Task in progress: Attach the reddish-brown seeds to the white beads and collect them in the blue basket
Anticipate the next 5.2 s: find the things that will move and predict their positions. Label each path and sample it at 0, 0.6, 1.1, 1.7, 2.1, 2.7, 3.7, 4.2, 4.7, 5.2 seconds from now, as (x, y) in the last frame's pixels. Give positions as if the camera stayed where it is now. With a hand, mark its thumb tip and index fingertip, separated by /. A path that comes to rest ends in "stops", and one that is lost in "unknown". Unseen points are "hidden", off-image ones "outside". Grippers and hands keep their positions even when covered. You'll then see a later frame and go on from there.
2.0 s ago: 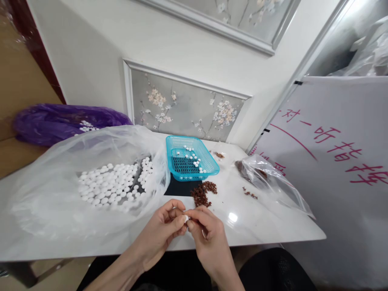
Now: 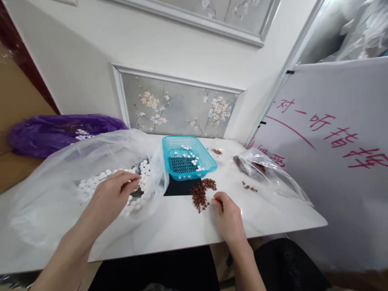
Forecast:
white bead: hidden (186, 207) (186, 213) (184, 212) (185, 214) (184, 211) (187, 217) (178, 211) (183, 208) hidden
reddish-brown seed: hidden (206, 207) (191, 215) (189, 215) (189, 216) hidden hidden hidden (182, 205) hidden
left hand: (139, 183)/(142, 183) (186, 206)/(189, 204) (186, 212)/(189, 211) (185, 212)/(184, 211) (186, 213)/(185, 213) (184, 211)/(183, 212) (188, 215)/(186, 207) (175, 202)/(182, 214) (181, 198)/(188, 208) (163, 162)/(161, 154)
right hand: (217, 200)/(213, 199) (210, 206)/(207, 205) (195, 214)/(194, 217) (195, 216)/(192, 224) (195, 217)/(193, 224) (192, 214)/(188, 223) (191, 218)/(182, 218) (205, 211)/(198, 205) (200, 209)/(195, 202) (200, 210)/(197, 207)

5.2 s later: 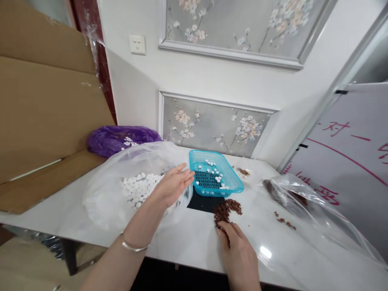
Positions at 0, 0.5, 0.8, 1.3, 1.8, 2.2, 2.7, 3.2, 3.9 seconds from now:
white bead: hidden hidden hidden (194, 212) (195, 226) (201, 229) (210, 222) (212, 222) (202, 219)
left hand: (193, 171)/(192, 163) (157, 208)/(167, 208) (162, 205)/(166, 210) (192, 211)/(194, 210) (196, 227)/(198, 231) (202, 230)/(204, 235) (210, 223)/(214, 227) (213, 223)/(216, 229) (205, 220)/(206, 222)
right hand: (223, 229)/(219, 224) (225, 228)/(222, 231) (228, 226)/(225, 230) (233, 224)/(223, 219) (196, 207)/(197, 199) (235, 210)/(226, 203) (230, 211)/(223, 202) (262, 221)/(270, 242) (230, 197)/(230, 191)

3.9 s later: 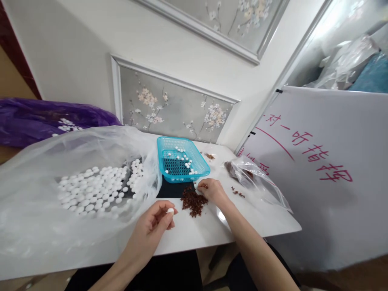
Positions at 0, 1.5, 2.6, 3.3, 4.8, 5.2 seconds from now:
white bead: (170, 211) (170, 218) (172, 224) (173, 225) hidden hidden
left hand: (173, 212)/(175, 214) (172, 218)/(172, 217) (174, 223)/(172, 208) (176, 225)/(174, 214) (120, 203)/(128, 202) (150, 197)/(154, 190)
right hand: (197, 183)/(197, 178) (181, 220)/(177, 228) (177, 224)/(165, 221) (178, 224)/(165, 226) (208, 207)/(205, 207) (207, 204)/(202, 202)

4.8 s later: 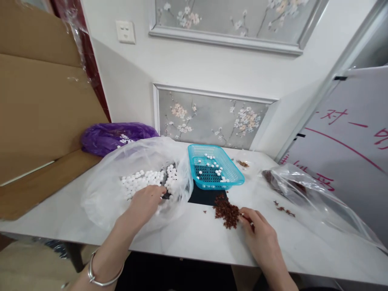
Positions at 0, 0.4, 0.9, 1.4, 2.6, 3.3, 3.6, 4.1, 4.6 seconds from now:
white bead: hidden (185, 192) (209, 215) (208, 216) (208, 218) (209, 219) (208, 219) (209, 220) (212, 224)
reddish-brown seed: hidden hidden (220, 217) (213, 219) (211, 217) (212, 219) (212, 218) hidden hidden
left hand: (162, 199)/(167, 199) (186, 196)/(189, 191) (209, 216)/(212, 211) (209, 214)/(210, 218) (210, 214)/(211, 217) (210, 217)/(212, 216) (209, 216)/(212, 218) (210, 217)/(206, 210) (214, 221)/(208, 218)
right hand: (244, 216)/(240, 216) (242, 212)/(236, 209) (224, 219)/(220, 219) (217, 219)/(215, 224) (214, 220)/(212, 222) (214, 222)/(212, 229) (214, 222)/(209, 218) (214, 223)/(203, 216) (216, 226)/(207, 220)

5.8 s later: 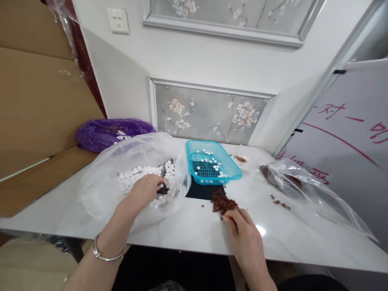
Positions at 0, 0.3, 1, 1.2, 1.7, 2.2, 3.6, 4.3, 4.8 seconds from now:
left hand: (158, 186)/(165, 187) (162, 183)/(167, 183) (208, 207)/(211, 205) (208, 206)/(210, 210) (208, 208)/(209, 213) (209, 212)/(208, 213) (204, 164)/(206, 156) (161, 196)/(164, 204) (164, 198)/(170, 203)
right hand: (228, 215)/(224, 220) (233, 212)/(230, 212) (218, 213)/(217, 217) (218, 212)/(215, 215) (215, 213)/(213, 220) (213, 214)/(209, 209) (210, 208)/(203, 200) (199, 212)/(195, 215) (199, 209)/(195, 213)

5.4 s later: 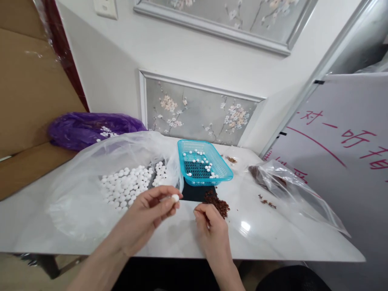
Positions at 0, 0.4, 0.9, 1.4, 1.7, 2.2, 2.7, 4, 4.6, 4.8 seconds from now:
white bead: (175, 198) (194, 209) (195, 215) (196, 218) (196, 219) (198, 222) (201, 224) (200, 228) (204, 229) (204, 228)
reddish-brown seed: (195, 211) (206, 212) (199, 218) (199, 220) hidden hidden hidden hidden hidden hidden
left hand: (176, 201)/(176, 194) (193, 211)/(196, 206) (195, 213)/(196, 217) (196, 214)/(197, 216) (196, 218)/(196, 218) (198, 218)/(197, 208) (202, 222)/(198, 210) (204, 229)/(198, 211) (207, 235)/(202, 211) (207, 233)/(203, 213)
right hand: (199, 212)/(195, 215) (211, 213)/(207, 212) (204, 217)/(203, 226) (204, 218)/(201, 226) (204, 218)/(201, 227) (205, 221)/(192, 217) (202, 224)/(196, 229) (207, 227)/(194, 220) (214, 226)/(205, 219) (215, 227)/(206, 221)

